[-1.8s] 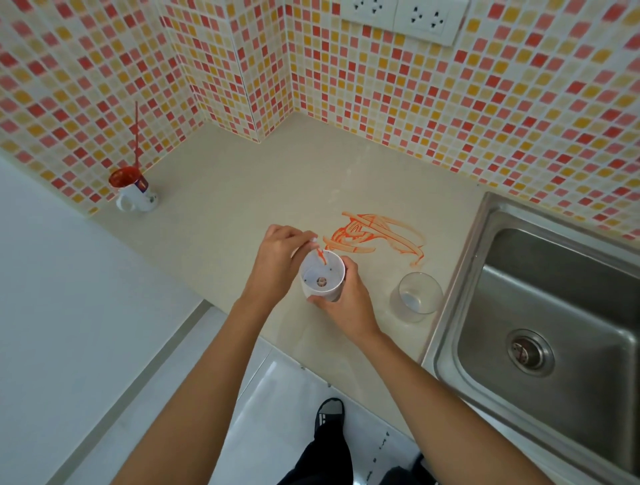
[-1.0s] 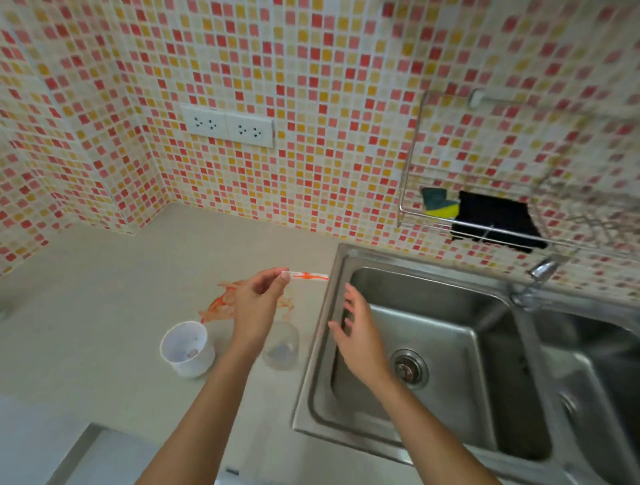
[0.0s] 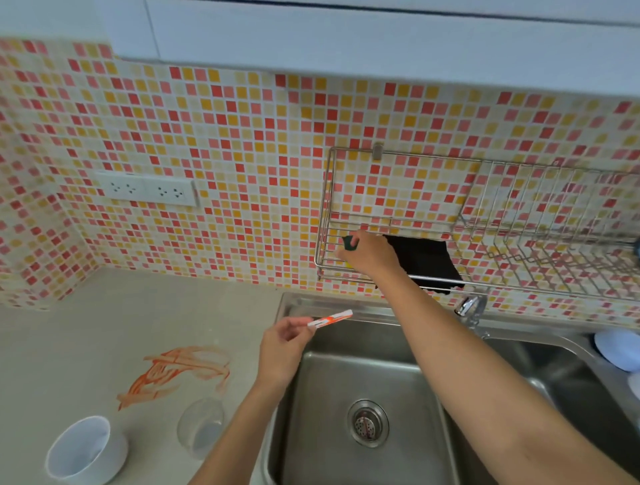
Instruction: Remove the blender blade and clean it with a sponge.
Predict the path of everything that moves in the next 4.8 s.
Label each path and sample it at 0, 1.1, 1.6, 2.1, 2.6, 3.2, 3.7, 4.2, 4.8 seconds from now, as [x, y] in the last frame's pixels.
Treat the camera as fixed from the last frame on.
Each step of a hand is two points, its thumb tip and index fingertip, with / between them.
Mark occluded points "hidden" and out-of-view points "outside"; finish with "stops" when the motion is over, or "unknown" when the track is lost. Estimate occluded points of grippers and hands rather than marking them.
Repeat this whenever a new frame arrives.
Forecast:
small white stick-shaped blade: [331, 320] [404, 368] [387, 355] [384, 353] [386, 352] [380, 346] [388, 341] [385, 346] [379, 341]
yellow and green sponge: [350, 243] [427, 359] [406, 353] [407, 354] [399, 354] [394, 344] [407, 341] [397, 347] [392, 338]
left hand: [311, 327]/[312, 324] [400, 371]/[397, 371] [387, 356]/[385, 356] [376, 356]/[373, 355] [382, 355]/[383, 351] [381, 345]/[381, 345] [380, 341]/[379, 336] [381, 345]/[382, 339] [384, 341]/[379, 336]
right hand: [338, 250]/[350, 249] [423, 367]/[426, 338] [407, 370]/[403, 341] [401, 365]/[399, 345] [400, 365]/[394, 340] [393, 363]/[392, 335] [407, 356]/[401, 334] [393, 361]/[389, 335] [395, 357]/[392, 330]

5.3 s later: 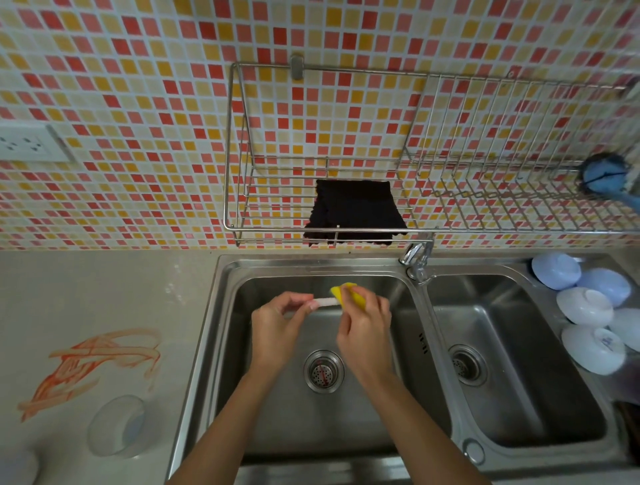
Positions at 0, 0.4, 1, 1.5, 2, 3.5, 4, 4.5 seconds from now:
small white stick-shaped blade: [325, 302] [318, 304] [326, 302] [325, 304] [376, 302] [396, 286] [309, 332] [312, 336]
yellow and green sponge: [347, 295] [338, 299] [351, 295] [349, 308] [420, 286] [403, 313] [382, 299] [384, 289]
left hand: [314, 304]/[312, 298] [319, 304]/[312, 293] [318, 305]/[313, 299] [324, 303]/[320, 297] [362, 299]/[360, 293] [387, 282]/[388, 271] [297, 332]/[294, 323] [300, 335]/[298, 325]
right hand: [351, 315]/[343, 287] [335, 306]/[330, 293] [349, 315]/[346, 287] [349, 326]/[346, 298] [418, 293]/[434, 276] [410, 301]/[398, 295] [377, 287]/[375, 276] [385, 274]/[379, 285]

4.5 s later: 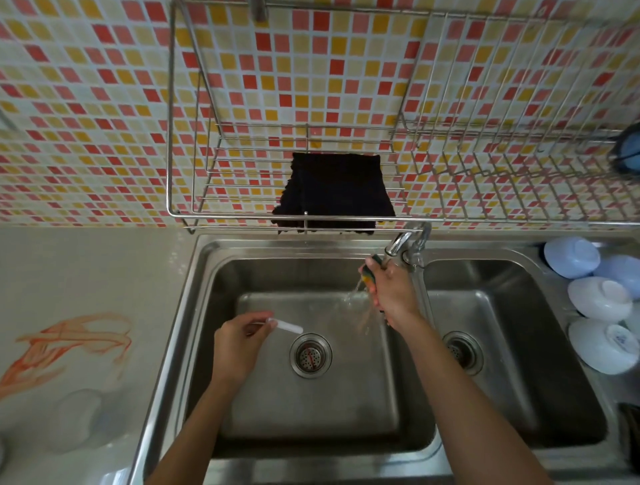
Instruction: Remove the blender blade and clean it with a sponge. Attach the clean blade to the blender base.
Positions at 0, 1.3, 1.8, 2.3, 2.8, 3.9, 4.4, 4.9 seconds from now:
small white stick-shaped blade: [287, 326] [290, 323] [272, 327] [230, 313] [197, 360] outside outside outside
yellow and green sponge: [371, 275] [347, 319] [332, 305] [261, 162] [252, 186] stops
left hand: [274, 325]/[271, 314] [286, 323]/[284, 319] [263, 326]/[257, 324] [211, 314]/[210, 309] [169, 364]/[166, 357] outside outside outside
right hand: [372, 259]/[365, 271] [348, 324]/[344, 310] [336, 300]/[330, 289] [272, 137]/[283, 131] [256, 165]/[258, 150] outside outside outside

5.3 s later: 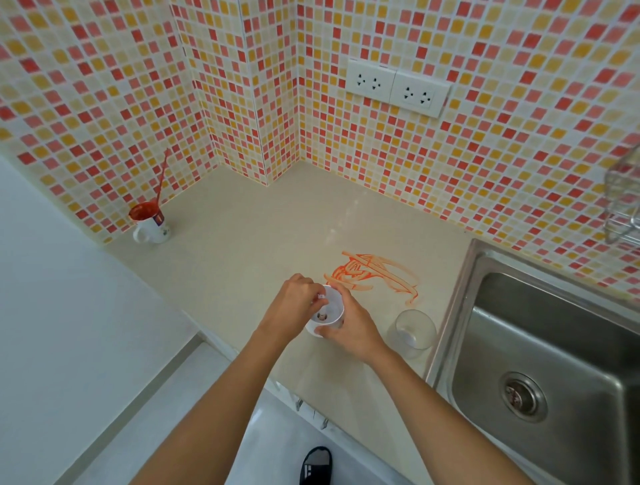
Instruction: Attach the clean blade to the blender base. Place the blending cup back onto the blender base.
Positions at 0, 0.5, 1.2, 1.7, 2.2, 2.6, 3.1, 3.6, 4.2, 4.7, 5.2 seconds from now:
white cylindrical blender base: [326, 310] [326, 309] [328, 310] [323, 310] [322, 310] [326, 313] [372, 305] [403, 321] [415, 324] [410, 317] [424, 328]
clear plastic blending cup: [412, 333] [412, 333] [412, 333] [412, 333] [412, 333] [406, 329] [399, 331] [407, 342] [413, 344] [409, 345] hidden
left hand: [322, 293]/[322, 290] [321, 293]/[320, 291] [326, 298]/[325, 297] [284, 293]/[287, 295] [331, 346]/[309, 302] [339, 337]/[315, 301] [357, 326]/[375, 279] [377, 310]/[417, 279] [394, 331]/[425, 294] [415, 345]/[410, 300] [539, 267]/[496, 211]
right hand: [313, 327]/[330, 282] [312, 328]/[329, 282] [313, 330]/[328, 283] [335, 328]/[343, 274] [425, 342]/[427, 317] [387, 345]/[421, 318] [385, 351]/[411, 315] [383, 345]/[411, 311] [390, 345]/[406, 319] [395, 344]/[410, 321] [549, 312]/[562, 285]

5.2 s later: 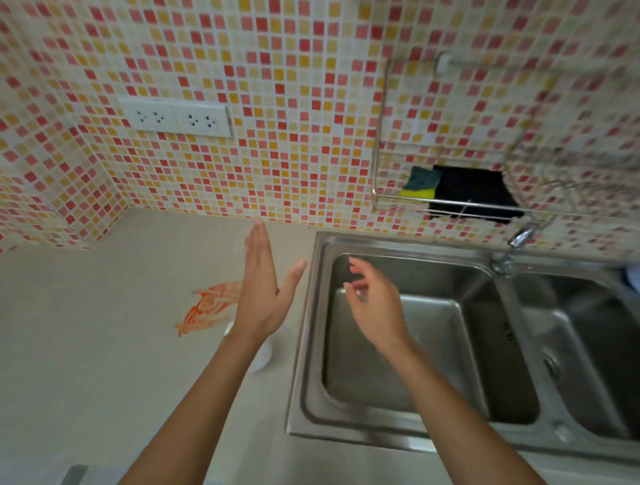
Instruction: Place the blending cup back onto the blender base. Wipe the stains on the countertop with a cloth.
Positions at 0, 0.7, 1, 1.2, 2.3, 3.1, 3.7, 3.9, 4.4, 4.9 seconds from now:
white cylindrical blender base: [258, 353] [258, 353] [258, 353] [258, 353] [249, 339] [104, 295] [105, 276] [100, 272] [94, 280] [72, 289]
clear plastic blending cup: hidden hidden hidden hidden hidden [139, 303] [133, 288] [129, 283] [123, 292] [104, 300]
black cloth: [473, 193] [450, 195] [428, 188] [450, 169] [299, 366] [236, 288] [269, 272] [246, 353] [217, 319] [198, 326]
left hand: [301, 258]/[259, 220] [466, 190]/[432, 153] [460, 198]/[426, 161] [447, 217]/[408, 174] [265, 359]/[239, 326] [154, 307]/[100, 291] [146, 291]/[99, 275] [140, 287]/[91, 271] [137, 295]/[89, 279] [119, 300]/[67, 289]
right hand: [346, 285]/[349, 259] [432, 199]/[457, 183] [462, 187]/[463, 187] [504, 155]/[494, 158] [278, 344]/[270, 344] [206, 301]/[204, 286] [231, 278]/[236, 263] [195, 365]/[202, 340] [173, 330]/[182, 308] [163, 328]/[164, 304]

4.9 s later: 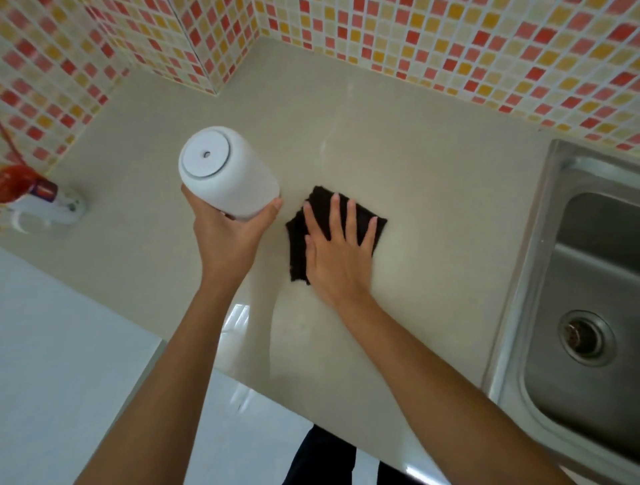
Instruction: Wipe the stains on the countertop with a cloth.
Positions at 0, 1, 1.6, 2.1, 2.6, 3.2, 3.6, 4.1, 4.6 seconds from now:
white cylindrical blender base: [221, 168] [255, 171] [269, 171] [259, 159] [250, 183] [334, 188] [320, 189] [281, 184] [292, 193]
clear plastic blending cup: [258, 193] [288, 197] [300, 196] [290, 187] [281, 209] [352, 221] [341, 220] [307, 211] [318, 219]
black cloth: [333, 233] [407, 152] [473, 174] [321, 286] [308, 290] [475, 238] [410, 210] [393, 244] [366, 290]
left hand: [278, 199]/[209, 162] [306, 204]/[246, 164] [319, 205]/[263, 164] [311, 196]/[248, 157] [302, 217]/[235, 179] [371, 231]/[314, 181] [359, 229]/[302, 179] [325, 221]/[265, 177] [336, 228]/[276, 186]
right hand: [313, 240]/[315, 207] [388, 147]/[397, 126] [452, 168]/[460, 146] [298, 294]/[298, 262] [281, 297]/[285, 263] [453, 235]/[466, 209] [387, 210]/[399, 183] [364, 246]/[378, 216] [343, 296]/[350, 261]

